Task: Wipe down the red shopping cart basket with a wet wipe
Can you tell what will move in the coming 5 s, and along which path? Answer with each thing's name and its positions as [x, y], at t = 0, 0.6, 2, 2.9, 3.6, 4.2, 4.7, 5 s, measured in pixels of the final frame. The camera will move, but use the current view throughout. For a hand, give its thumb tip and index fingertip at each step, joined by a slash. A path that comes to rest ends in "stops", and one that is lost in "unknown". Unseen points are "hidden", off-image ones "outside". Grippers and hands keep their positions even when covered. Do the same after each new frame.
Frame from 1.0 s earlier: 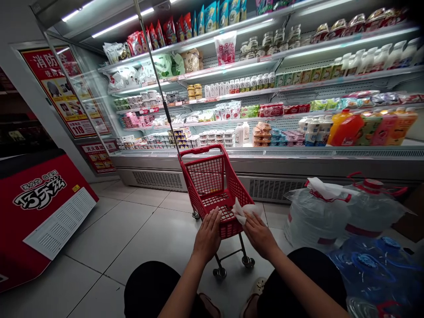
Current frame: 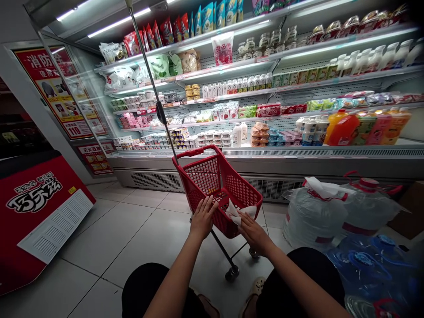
red shopping cart: [216, 193] [215, 191] [222, 195] [227, 195] [227, 196] [230, 196] [225, 198] [223, 197]
white wet wipe: [239, 213] [246, 206] [252, 199] [215, 193] [221, 192] [221, 193] [247, 198] [230, 198]
left hand: [211, 218]/[219, 202] [230, 225]/[237, 203] [215, 215]/[221, 194] [205, 201]/[206, 183] [205, 206]/[210, 187] [208, 205]/[211, 187] [203, 207]/[209, 190] [217, 209]/[218, 194]
right hand: [240, 227]/[232, 214] [242, 218]/[239, 204] [242, 210]/[239, 199] [209, 204]/[205, 196] [218, 205]/[213, 194] [215, 204]/[212, 195] [240, 210]/[238, 202] [225, 211]/[221, 202]

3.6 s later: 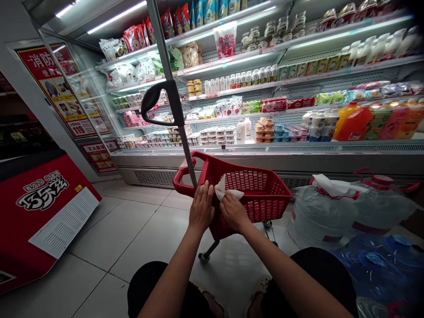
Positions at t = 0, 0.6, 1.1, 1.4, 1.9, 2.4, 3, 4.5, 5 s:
red shopping cart: [232, 194] [235, 194] [230, 196] [227, 195] [225, 198] [221, 198] [221, 197] [216, 191] [218, 192]
white wet wipe: [226, 190] [226, 191] [252, 197] [234, 196] [259, 204] [257, 205] [238, 202] [251, 209] [239, 217]
left hand: [210, 204]/[214, 185] [212, 204]/[215, 185] [207, 205]/[213, 188] [221, 207]/[222, 192] [220, 216]/[226, 200] [216, 218]/[221, 200] [218, 218]/[221, 199] [234, 208]/[223, 192] [223, 210]/[223, 198]
right hand: [222, 203]/[217, 192] [220, 202]/[216, 193] [245, 208]/[243, 200] [230, 209]/[226, 201] [250, 216]/[247, 205] [256, 219]/[251, 209] [238, 213]/[233, 206] [249, 227]/[243, 216] [241, 239]/[232, 224]

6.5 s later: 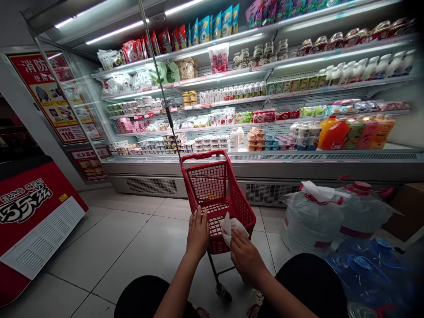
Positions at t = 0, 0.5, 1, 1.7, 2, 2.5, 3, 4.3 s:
white wet wipe: [232, 228] [250, 216] [231, 228] [224, 230] [241, 222] [229, 229] [225, 231] [224, 231]
left hand: [207, 223]/[208, 208] [226, 237]/[225, 218] [213, 242]/[218, 219] [211, 242]/[216, 220] [215, 242]/[217, 221] [210, 245]/[209, 222] [220, 237]/[213, 217] [212, 241]/[210, 221]
right hand: [234, 249]/[225, 234] [255, 235]/[243, 221] [243, 250]/[225, 234] [231, 250]/[217, 234] [248, 236]/[238, 227] [240, 244]/[226, 233] [237, 254]/[219, 241] [236, 240]/[220, 233]

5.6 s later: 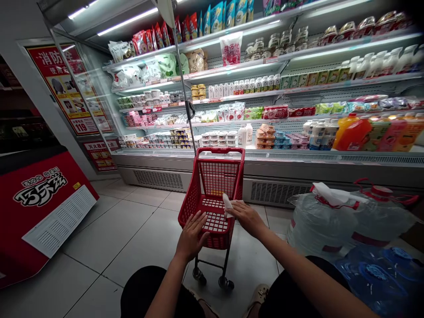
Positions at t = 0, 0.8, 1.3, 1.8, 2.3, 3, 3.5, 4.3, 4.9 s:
white wet wipe: [228, 206] [224, 198] [223, 201] [213, 209] [233, 194] [246, 190] [251, 186] [256, 185] [252, 185]
left hand: [207, 231]/[208, 214] [204, 227]/[202, 209] [206, 226]/[201, 208] [210, 226]/[207, 208] [208, 222]/[208, 206] [220, 226]/[218, 208] [234, 221]/[230, 201] [237, 223]/[232, 202] [240, 223]/[235, 201]
right hand: [235, 215]/[226, 212] [230, 209]/[221, 201] [229, 212]/[218, 202] [219, 222]/[208, 211] [238, 205]/[228, 197] [253, 203]/[241, 192] [261, 198]/[247, 188] [263, 200]/[251, 187] [257, 199]/[246, 187]

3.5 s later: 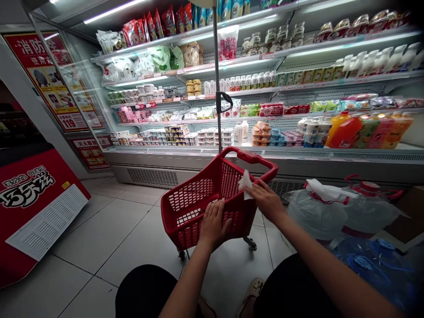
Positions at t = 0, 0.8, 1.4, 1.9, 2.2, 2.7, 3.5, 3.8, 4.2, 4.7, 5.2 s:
white wet wipe: [246, 184] [251, 182] [247, 182] [247, 182] [223, 205] [232, 196] [233, 196] [243, 187] [232, 199] [239, 188] [233, 196]
left hand: [229, 219]/[225, 199] [232, 221]/[228, 200] [235, 221]/[230, 199] [217, 226]/[222, 208] [218, 226]/[221, 208] [220, 226]/[222, 208] [224, 227]/[224, 209] [224, 228]/[223, 209] [223, 228]/[221, 208] [211, 229]/[217, 212] [213, 232]/[216, 213]
right hand: [256, 195]/[243, 186] [258, 197]/[247, 184] [252, 197]/[242, 184] [253, 196]/[243, 185] [235, 219]/[222, 206] [239, 209]/[229, 198] [233, 217]/[224, 203] [244, 207]/[234, 195] [238, 219]/[226, 207] [236, 204]/[229, 193] [236, 214]/[226, 203]

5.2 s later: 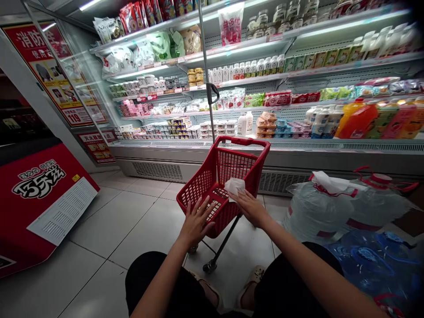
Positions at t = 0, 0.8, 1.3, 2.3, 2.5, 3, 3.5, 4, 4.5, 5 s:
red shopping cart: [222, 187] [229, 184] [230, 184] [222, 182] [218, 182] [215, 186] [212, 179] [210, 177] [213, 180] [212, 181]
white wet wipe: [235, 188] [242, 199] [242, 208] [244, 202] [245, 200] [254, 200] [251, 203] [259, 185] [255, 185] [240, 184]
left hand: [215, 222]/[217, 204] [225, 218]/[225, 198] [222, 214]/[223, 197] [222, 216]/[223, 199] [227, 224]/[230, 202] [230, 225]/[231, 198] [240, 213]/[243, 193] [232, 198]/[230, 180] [230, 194]/[230, 178] [229, 193]/[226, 179]
right hand: [237, 205]/[227, 194] [244, 221]/[236, 207] [235, 226]/[226, 209] [242, 221]/[234, 207] [238, 217]/[232, 205] [252, 217]/[245, 203] [247, 222]/[240, 208] [256, 199]/[253, 186] [252, 197]/[247, 184] [233, 193]/[228, 182]

